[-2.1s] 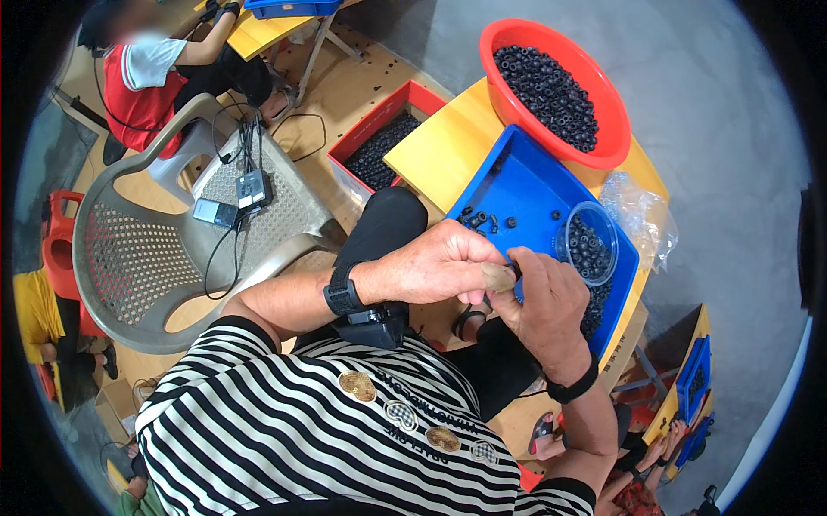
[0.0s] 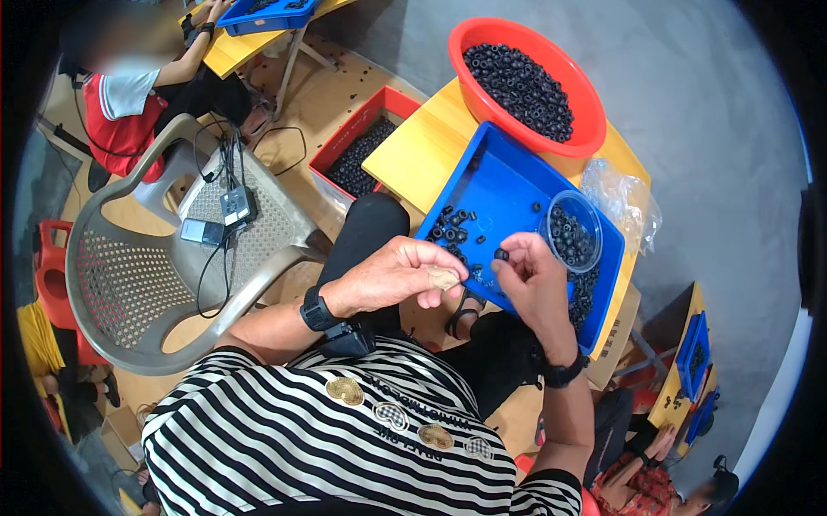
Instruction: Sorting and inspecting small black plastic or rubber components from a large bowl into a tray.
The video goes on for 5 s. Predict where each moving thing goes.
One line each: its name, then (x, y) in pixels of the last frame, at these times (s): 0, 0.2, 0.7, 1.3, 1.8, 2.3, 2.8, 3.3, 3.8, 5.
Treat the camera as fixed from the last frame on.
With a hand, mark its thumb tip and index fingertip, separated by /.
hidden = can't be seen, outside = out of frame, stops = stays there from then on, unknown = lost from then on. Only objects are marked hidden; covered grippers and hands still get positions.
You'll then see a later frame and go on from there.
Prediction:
small black rubber bushing: (501, 255) hidden hidden hidden hidden hidden (474, 269) (474, 276) stops
thin metal wire ring: hidden hidden hidden hidden (511, 269) (495, 281) (485, 280) stops
left hand: (452, 274)/(465, 277) (467, 287)/(479, 280) (454, 290)/(463, 292) (445, 279)/(455, 281) (483, 275)/(494, 270) (483, 278)/(493, 282) (470, 283)/(486, 263) (470, 293)/(478, 271) (469, 289)/(483, 272) (463, 270)/(477, 282)
right hand: (493, 265)/(504, 249) (471, 297)/(476, 275) (529, 276)/(535, 254) (503, 278)/(503, 270) (517, 273)/(523, 267) (499, 286)/(505, 280) (494, 285)/(500, 278) (493, 285)/(496, 277) (491, 286)/(493, 279) (497, 279)/(497, 272)

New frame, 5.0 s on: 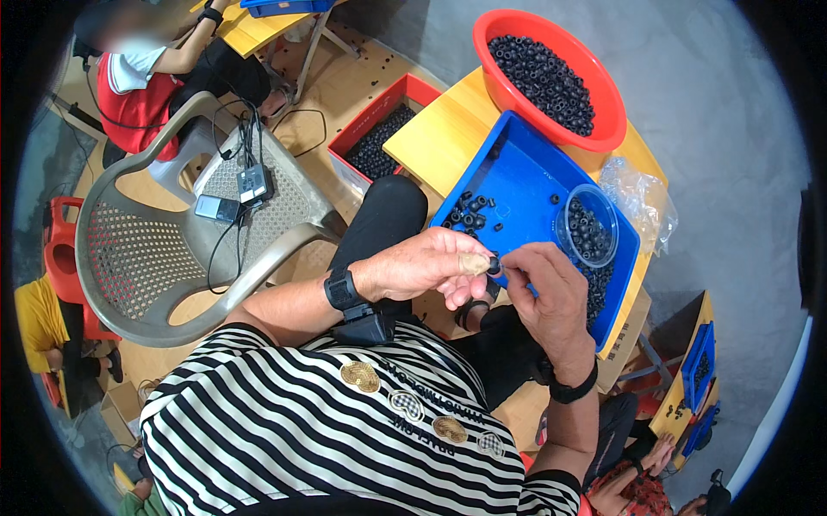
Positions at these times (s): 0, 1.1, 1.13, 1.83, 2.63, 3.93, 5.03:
small black rubber bushing: (494, 264) (493, 267) (493, 265) (487, 252) (485, 252) (474, 280) (457, 273)
left hand: (481, 257)/(494, 271) (491, 277)/(502, 260) (492, 281)/(502, 261) (474, 251)/(496, 243) (468, 243)/(491, 251) (465, 275)/(481, 277) (448, 271)/(466, 269)
right hand: (514, 269)/(515, 261) (505, 280)/(509, 275) (506, 283)/(510, 278) (502, 270)/(510, 266) (507, 263)/(510, 257) (479, 289)/(484, 271) (511, 266)/(512, 258)

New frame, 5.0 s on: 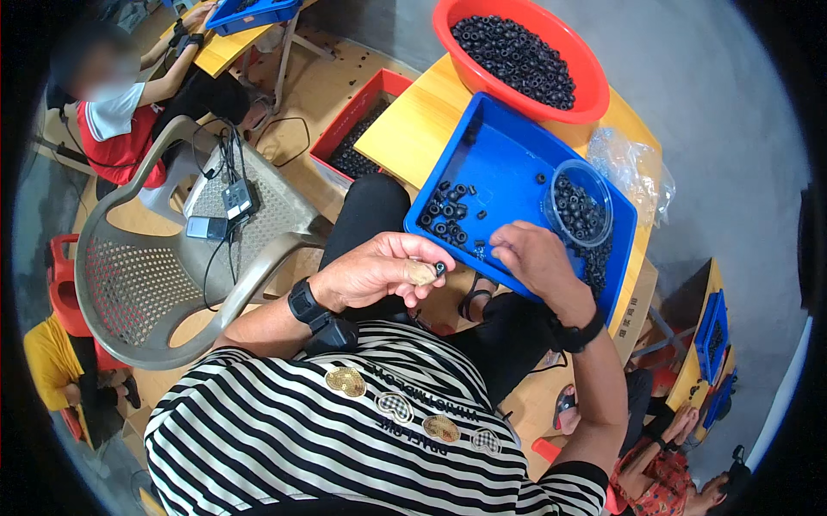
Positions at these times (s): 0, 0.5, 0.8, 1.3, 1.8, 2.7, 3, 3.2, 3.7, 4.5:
small black rubber bushing: (439, 268) (443, 261) (462, 255) (473, 262) (463, 257) (455, 260) stops
small black rubber ring: hidden hidden (499, 240) (481, 256) (474, 257) (471, 261) (468, 265) (468, 265) (468, 268) (470, 256)
left hand: (428, 267)/(449, 263) (433, 269)/(452, 255) (451, 264)/(472, 248) (463, 270)/(477, 254) (457, 268)/(472, 252) (456, 279)/(456, 258) (457, 280)/(456, 263) (458, 279)/(455, 262) (449, 279)/(459, 265) (446, 264)/(459, 258)
right hand: (501, 254)/(502, 245) (492, 248)/(486, 238) (503, 248)/(498, 230) (486, 264)/(482, 248) (475, 264)/(476, 247) (471, 269)/(479, 256) (468, 273)/(473, 261) (465, 274)/(473, 264) (473, 276)/(472, 260) (474, 262)/(469, 245)

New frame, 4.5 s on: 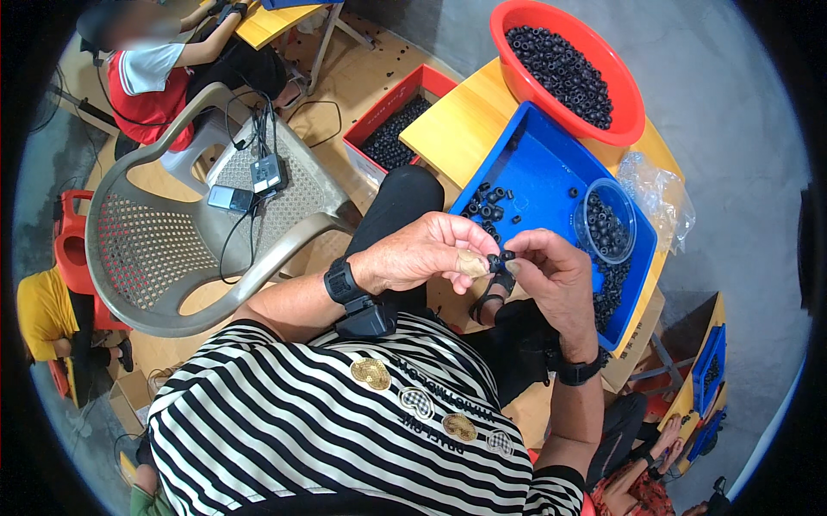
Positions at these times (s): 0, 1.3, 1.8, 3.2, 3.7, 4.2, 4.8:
small black rubber bushing: (494, 262) (487, 251) (489, 248) (493, 252) (494, 254) (498, 251) (503, 247)
left hand: (484, 262)/(495, 258) (476, 252)/(486, 244) (479, 246)/(490, 241) (484, 254)/(495, 246) (484, 257)/(497, 249) (484, 250)/(495, 253) (492, 226)/(502, 239)
right hand: (510, 263)/(508, 246) (503, 253)/(498, 239) (506, 249)/(499, 234) (508, 257)/(504, 238) (509, 256)/(500, 240) (503, 260)/(496, 241) (493, 253)/(512, 227)

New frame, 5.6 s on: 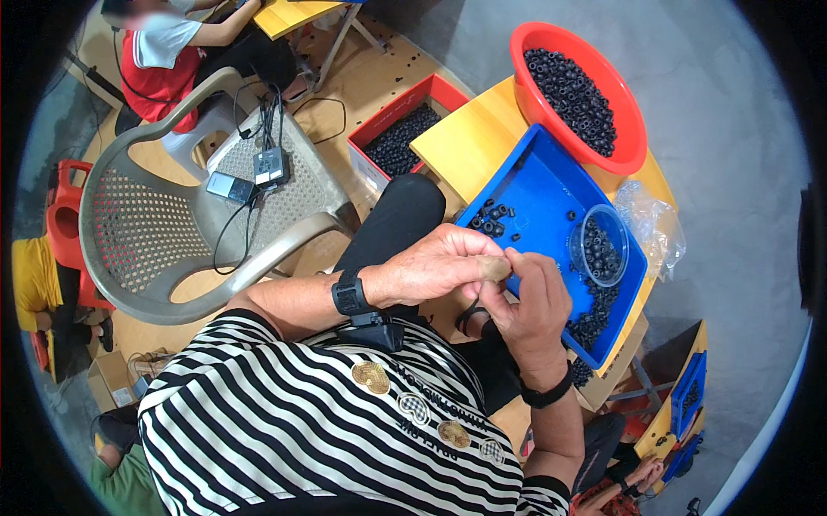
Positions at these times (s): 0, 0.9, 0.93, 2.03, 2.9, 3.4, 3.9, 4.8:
left hand: (504, 264)/(505, 280) (509, 271)/(500, 290) (509, 270)/(500, 290) (504, 253)/(503, 275) (494, 269)/(501, 283) (472, 261)/(478, 275) (468, 258)/(476, 272) (512, 260)/(525, 258)
right hand: (486, 271)/(513, 252) (480, 285)/(525, 290) (480, 285)/(525, 290) (487, 277)/(514, 264) (616, 266)/(634, 252) (531, 271)/(534, 257) (502, 263)/(503, 247) (523, 276)/(525, 252)

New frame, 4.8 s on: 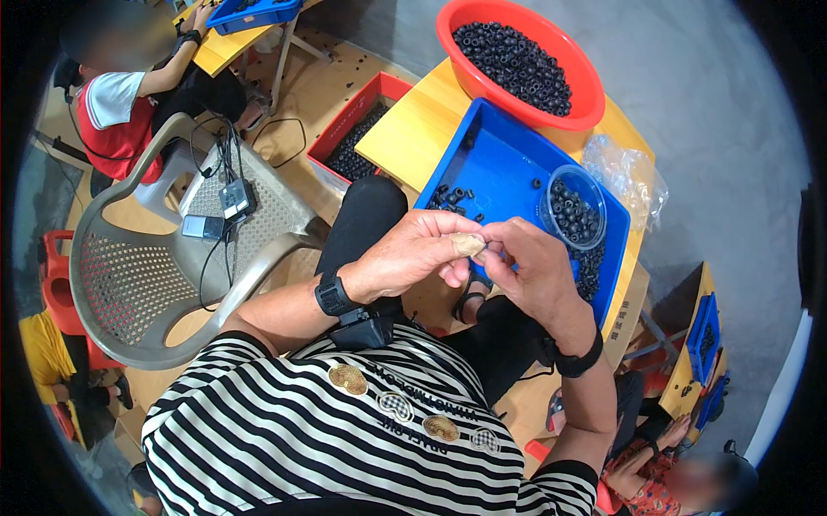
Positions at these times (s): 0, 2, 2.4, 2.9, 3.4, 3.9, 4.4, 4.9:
small black rubber bushing: hidden (458, 276) (457, 276) (456, 273) (433, 255) (432, 258) (447, 255) (455, 256)
thin metal wire ring: hidden (467, 277) (466, 276) (465, 276) (460, 273) (447, 256) hidden hidden
left hand: (472, 243)/(488, 238) (460, 288)/(463, 265) (460, 296)/(462, 270) (455, 293)/(461, 267) (418, 253)/(441, 248) (418, 251)/(444, 252) (449, 277)/(453, 245) (459, 278)/(469, 249)
right hand: (488, 257)/(483, 233) (476, 279)/(475, 259) (473, 280)/(464, 258) (465, 283)/(471, 269) (462, 277)/(474, 263) (454, 260)/(453, 242) (467, 259)/(467, 241) (471, 262)/(457, 249)

